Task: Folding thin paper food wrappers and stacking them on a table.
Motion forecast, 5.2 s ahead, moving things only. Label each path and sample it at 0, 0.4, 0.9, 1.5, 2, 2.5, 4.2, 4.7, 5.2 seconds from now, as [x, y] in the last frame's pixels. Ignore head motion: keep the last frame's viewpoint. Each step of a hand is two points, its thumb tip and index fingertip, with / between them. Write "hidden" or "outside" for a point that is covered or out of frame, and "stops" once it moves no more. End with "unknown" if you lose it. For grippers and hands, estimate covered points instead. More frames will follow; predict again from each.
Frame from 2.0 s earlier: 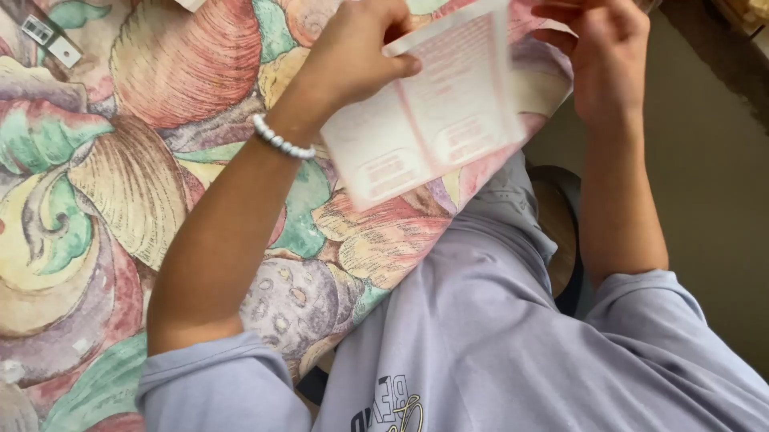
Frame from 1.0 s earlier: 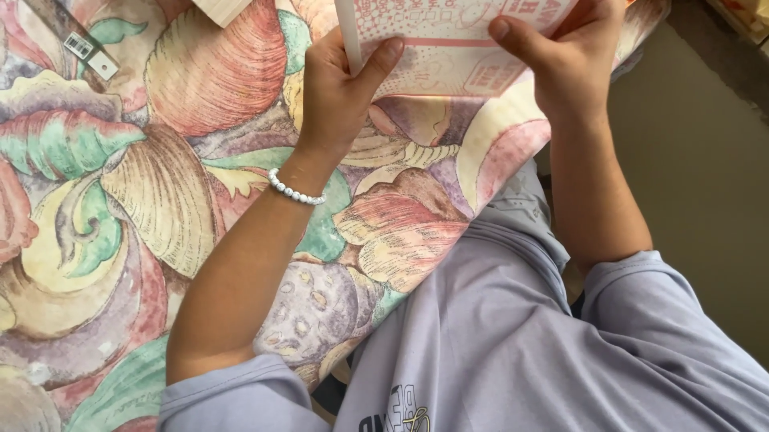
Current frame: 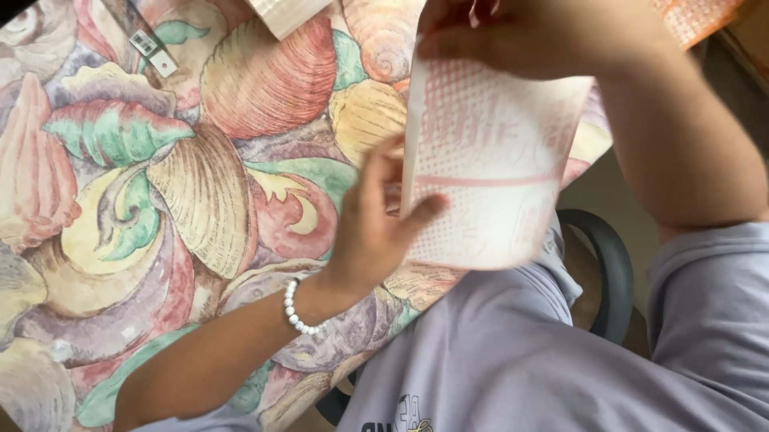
orange and white Waffle Haus paper wrapper: [490, 168] [438, 161] [436, 155] [438, 153] [438, 156] [438, 156] [432, 152] [434, 156] [442, 166]
left hand: [434, 191]/[408, 143] [378, 140]/[358, 111] [381, 142]/[362, 91] [383, 139]/[359, 86] [379, 140]/[359, 97] [380, 139]/[365, 86] [353, 108]/[377, 68] [369, 119]/[374, 79] [377, 129]/[385, 85]
right hand: [417, 54]/[414, 58] [368, 84]/[367, 86] [365, 88]/[367, 87] [375, 94]/[381, 103] [387, 97]/[410, 104] [385, 98]/[394, 97] unknown

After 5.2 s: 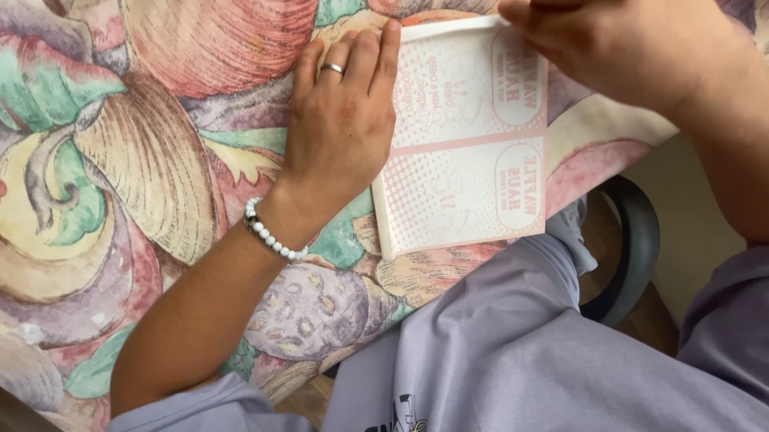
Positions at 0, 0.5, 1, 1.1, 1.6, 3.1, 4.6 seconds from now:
orange and white Waffle Haus paper wrapper: [465, 142] [468, 140] [466, 145] [469, 146] [462, 138] [464, 144] [579, 22]
left hand: [380, 86]/[394, 22] [390, 93]/[404, 27] [392, 95]/[422, 28] [396, 94]/[422, 32] [388, 88]/[431, 27] [384, 62]/[392, 47] [435, 28]/outside
right hand: [546, 23]/[515, 12] [514, 31]/[538, 44] [542, 35]/[472, 25] [548, 29]/[460, 23] [566, 32]/[577, 39] [490, 56]/[477, 50] [673, 34]/[684, 12]

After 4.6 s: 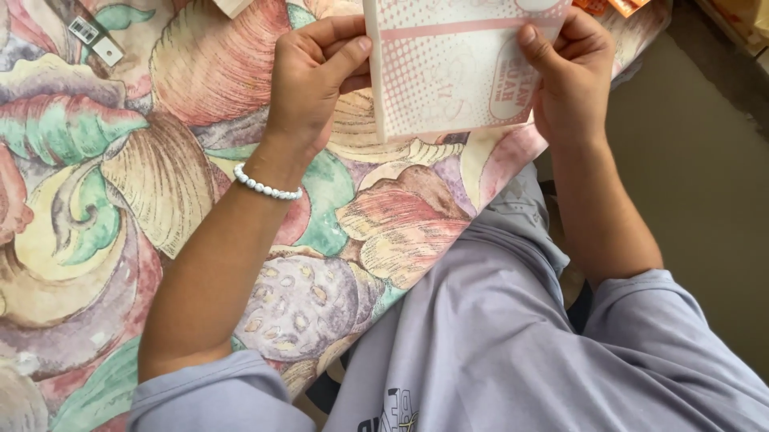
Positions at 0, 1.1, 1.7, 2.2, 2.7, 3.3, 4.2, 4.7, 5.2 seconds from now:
orange and white Waffle Haus paper wrapper: [463, 30] [458, 79] [456, 61] [477, 65] [467, 69] [446, 74] [452, 98] [459, 87] [427, 65]
left hand: [372, 41]/[380, 21] [358, 33]/[366, 21] [382, 51]/[384, 7] [424, 71]/outside [413, 62]/[407, 52] [409, 54]/[398, 40] [401, 56]/[398, 65] [394, 50]/[386, 58] [375, 23]/[361, 32]
right hand: [523, 31]/[528, 21] [507, 47]/[507, 41] [533, 101]/[541, 10] [471, 63]/[499, 10] [475, 61]/[511, 42] [475, 56]/[520, 37] [514, 66]/[535, 53] [542, 60]/outside outside

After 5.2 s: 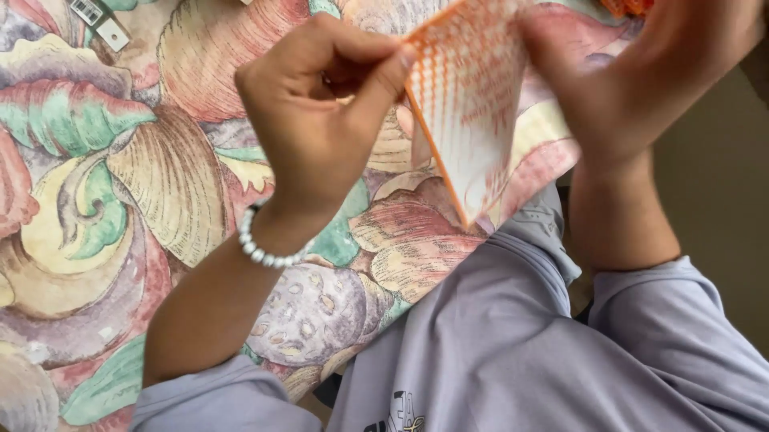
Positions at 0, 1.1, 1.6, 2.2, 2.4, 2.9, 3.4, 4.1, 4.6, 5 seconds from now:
orange and white Waffle Haus paper wrapper: [469, 96] [468, 85] [461, 79] stops
left hand: [413, 44]/[396, 54] [403, 66]/[398, 72] [417, 132]/[405, 115] [424, 143]/[415, 76] stops
right hand: [525, 4]/[649, 2] [432, 150]/[432, 135] [448, 142]/[438, 135] [502, 115]/[485, 111] [512, 108]/[490, 109] [513, 108]/[494, 109] [515, 110]/[495, 108] [465, 92]/[440, 70] [492, 38]/[492, 52] [531, 87]/[518, 81]

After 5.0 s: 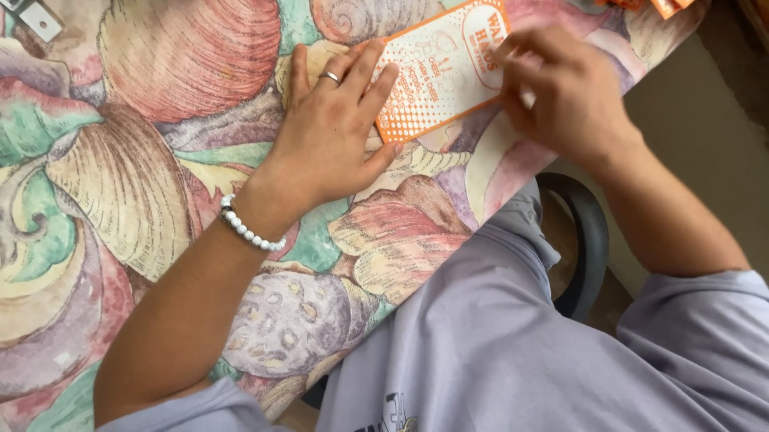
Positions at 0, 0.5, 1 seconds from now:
orange and white Waffle Haus paper wrapper: [439, 70] [441, 71] outside
left hand: [403, 144]/[394, 65] [404, 64]/[381, 26] outside/[424, 5]
right hand: [512, 77]/[498, 71] [508, 107]/[485, 116] [477, 92]/[494, 56]

